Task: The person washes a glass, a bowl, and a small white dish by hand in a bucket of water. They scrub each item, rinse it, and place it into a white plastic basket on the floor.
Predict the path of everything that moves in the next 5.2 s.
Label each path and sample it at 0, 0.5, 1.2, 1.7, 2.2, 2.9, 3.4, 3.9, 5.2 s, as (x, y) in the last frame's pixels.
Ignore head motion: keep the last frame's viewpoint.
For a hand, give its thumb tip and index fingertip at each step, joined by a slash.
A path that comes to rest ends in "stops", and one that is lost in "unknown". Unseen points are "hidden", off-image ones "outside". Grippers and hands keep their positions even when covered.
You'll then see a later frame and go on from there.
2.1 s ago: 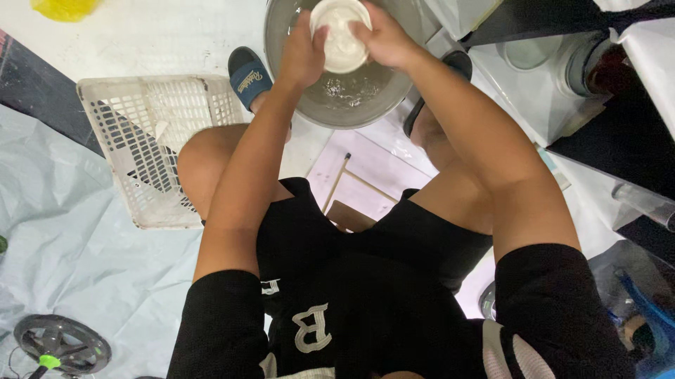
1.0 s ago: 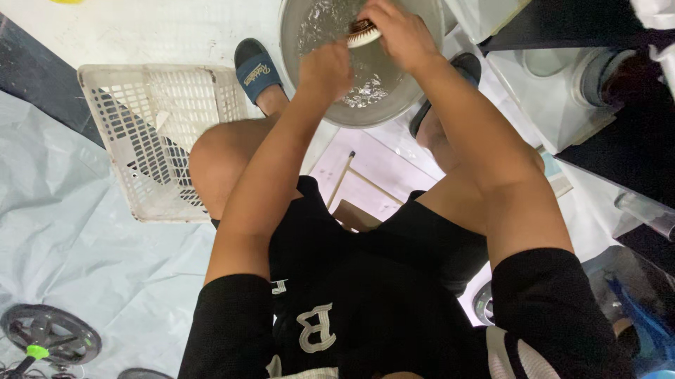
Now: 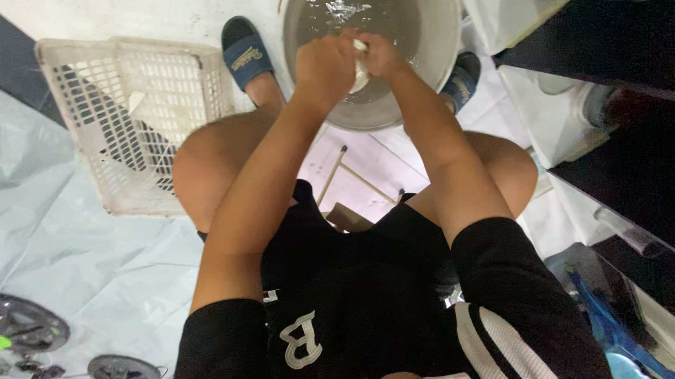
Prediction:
cream ceramic bowl with brown underside: (359, 65) (351, 56) (378, 45) (382, 41) (373, 36) (374, 32) (374, 24) (378, 43) (368, 55)
left hand: (354, 49)/(347, 43) (347, 11)/outside (371, 28)/(365, 15) (374, 49)/(367, 7) (364, 31)/(357, 7) (369, 17)/outside (373, 47)/outside (353, 69)/(343, 28) (375, 40)/(348, 18)
right hand: (340, 46)/(338, 33) (356, 39)/(357, 31) (383, 26)/(386, 24) (389, 40)/(392, 34) (381, 36)/(384, 15) (377, 37)/(372, 22) (380, 16)/(378, 2) (382, 38)/(382, 15) (374, 40)/(374, 32)

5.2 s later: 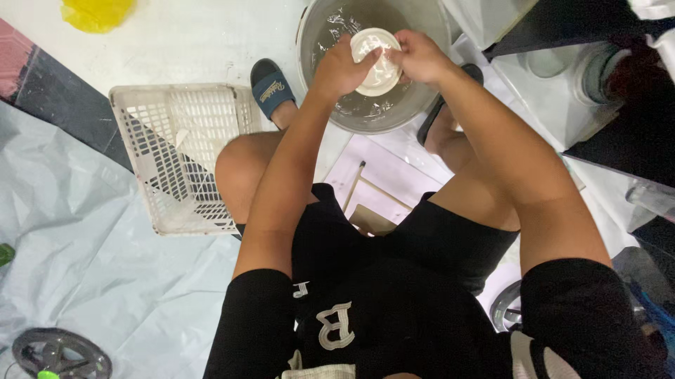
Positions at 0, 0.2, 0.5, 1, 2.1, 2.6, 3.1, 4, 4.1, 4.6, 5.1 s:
cream ceramic bowl with brown underside: (376, 62) (381, 58) (388, 40) (382, 39) (381, 21) (370, 45) (363, 63) (383, 61) (387, 61) (388, 45) (388, 31)
left hand: (380, 47)/(355, 35) (382, 44)/(372, 28) (380, 26)/(374, 10) (370, 27)/outside (361, 62)/(348, 5) (355, 64)/(357, 42) (349, 60)/(351, 44) (379, 64)/(369, 40) (382, 61)/(371, 35) (383, 50)/(377, 16) (372, 38)/(376, 2)
right hand: (379, 48)/(378, 43) (384, 43)/(388, 37) (397, 25)/(396, 15) (387, 16)/outside (393, 23)/(397, 7) (370, 36)/(372, 22) (357, 57)/(351, 49) (389, 54)/(387, 47) (390, 49)/(391, 44) (393, 40)/(397, 27) (397, 36)/(392, 6)

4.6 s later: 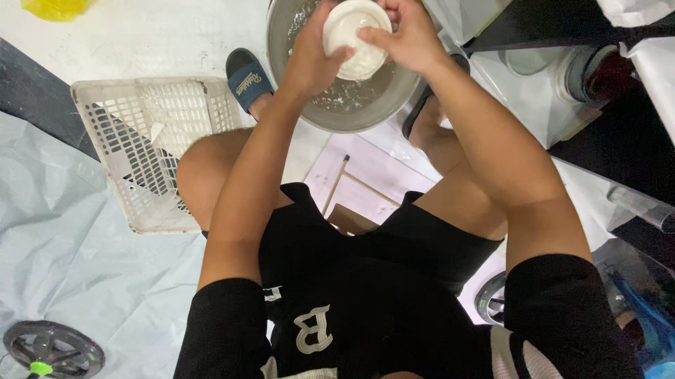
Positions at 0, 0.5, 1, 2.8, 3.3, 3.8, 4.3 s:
cream ceramic bowl with brown underside: (356, 39) (354, 24) (371, 15) (162, 108) (154, 188) (196, 170) (219, 160)
left hand: (351, 45)/(342, 7) (338, 31)/outside (335, 60)/(316, 41) (128, 121)/(140, 124) (149, 195)/(135, 194) (189, 172)/(177, 168) (211, 163)/(202, 154)
right hand: (363, 33)/(367, 19) (364, 29)/outside (393, 24)/outside (354, 57)/(371, 6) (194, 221)/(170, 196) (172, 280)/(152, 263) (158, 249)/(157, 224)

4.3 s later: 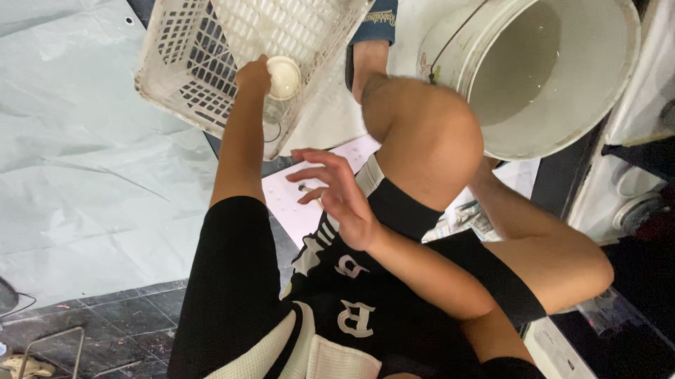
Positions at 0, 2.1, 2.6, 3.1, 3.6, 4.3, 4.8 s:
small white dish with dark pattern: hidden outside (591, 182) (540, 143) (548, 111) (522, 81) (508, 85)
left hand: (272, 76)/(265, 58) outside (581, 225)/outside (541, 132)/(541, 123) (533, 124)/(544, 100) (525, 127)/(538, 104) (525, 78)/(527, 69)
right hand: (323, 196)/(309, 155) (629, 157)/(652, 135) (583, 163)/(570, 139) (552, 141)/(553, 131) (564, 97)/(565, 87) (536, 74)/(538, 68) (498, 65)/(494, 61)

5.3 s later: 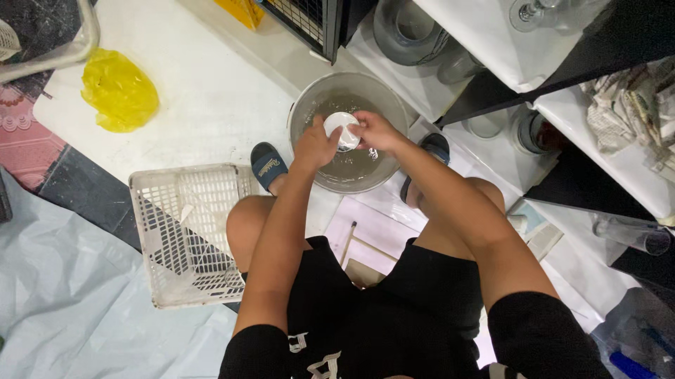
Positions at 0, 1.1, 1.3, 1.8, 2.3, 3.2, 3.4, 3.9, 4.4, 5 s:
small white dish with dark pattern: (342, 132) (353, 124) (357, 123) (362, 120) (349, 123) (349, 128) (350, 127) (353, 127) (353, 128) (351, 124)
left hand: (340, 127)/(324, 118) (350, 122)/(347, 112) (346, 119)/(346, 106) (344, 148)/(338, 125) (343, 140)/(338, 124) (340, 124)/(326, 119) (347, 125)/(340, 118) (346, 124)/(344, 116) (347, 124)/(346, 115) (340, 119)/(336, 101)
right hand: (345, 122)/(341, 121) (360, 119)/(355, 114) (361, 115)/(355, 112) (375, 123)/(362, 108) (350, 113)/(350, 106) (356, 123)/(351, 119) (355, 123)/(354, 120) (359, 117)/(356, 120) (356, 115)/(350, 114) (354, 113)/(348, 104)

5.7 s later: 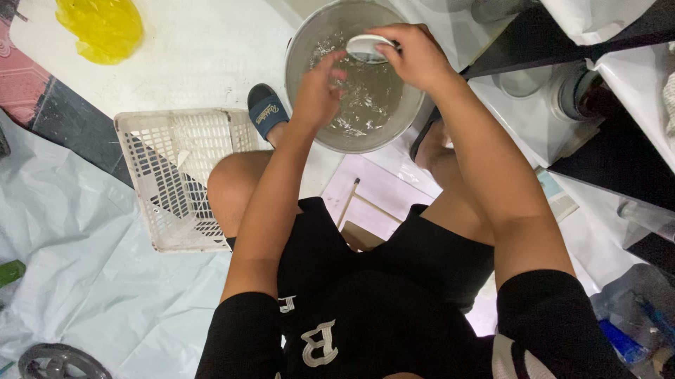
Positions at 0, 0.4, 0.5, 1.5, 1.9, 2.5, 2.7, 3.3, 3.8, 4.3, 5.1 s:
small white dish with dark pattern: (370, 48) (369, 61) (369, 65) (341, 76) (353, 81) (357, 69) (363, 67) (360, 65) (360, 58) (368, 67) (343, 91)
left hand: (336, 88)/(343, 52) (350, 93)/(342, 83) (349, 94)/(341, 77) (325, 77)/(322, 58) (350, 77)/(335, 66) (350, 62)/(346, 44) (358, 75)/(352, 48) (362, 73)/(350, 43) (353, 81)/(343, 42) (349, 99)/(342, 96) (329, 90)/(333, 76)
right hand: (381, 49)/(371, 35) (387, 66)/(366, 56) (382, 66)/(367, 54) (338, 66)/(339, 67) (364, 74)/(365, 72) (368, 59)/(361, 64) (372, 59)/(363, 52) (365, 64)/(359, 51) (372, 59)/(358, 43) (375, 61)/(370, 47) (334, 80)/(332, 74)

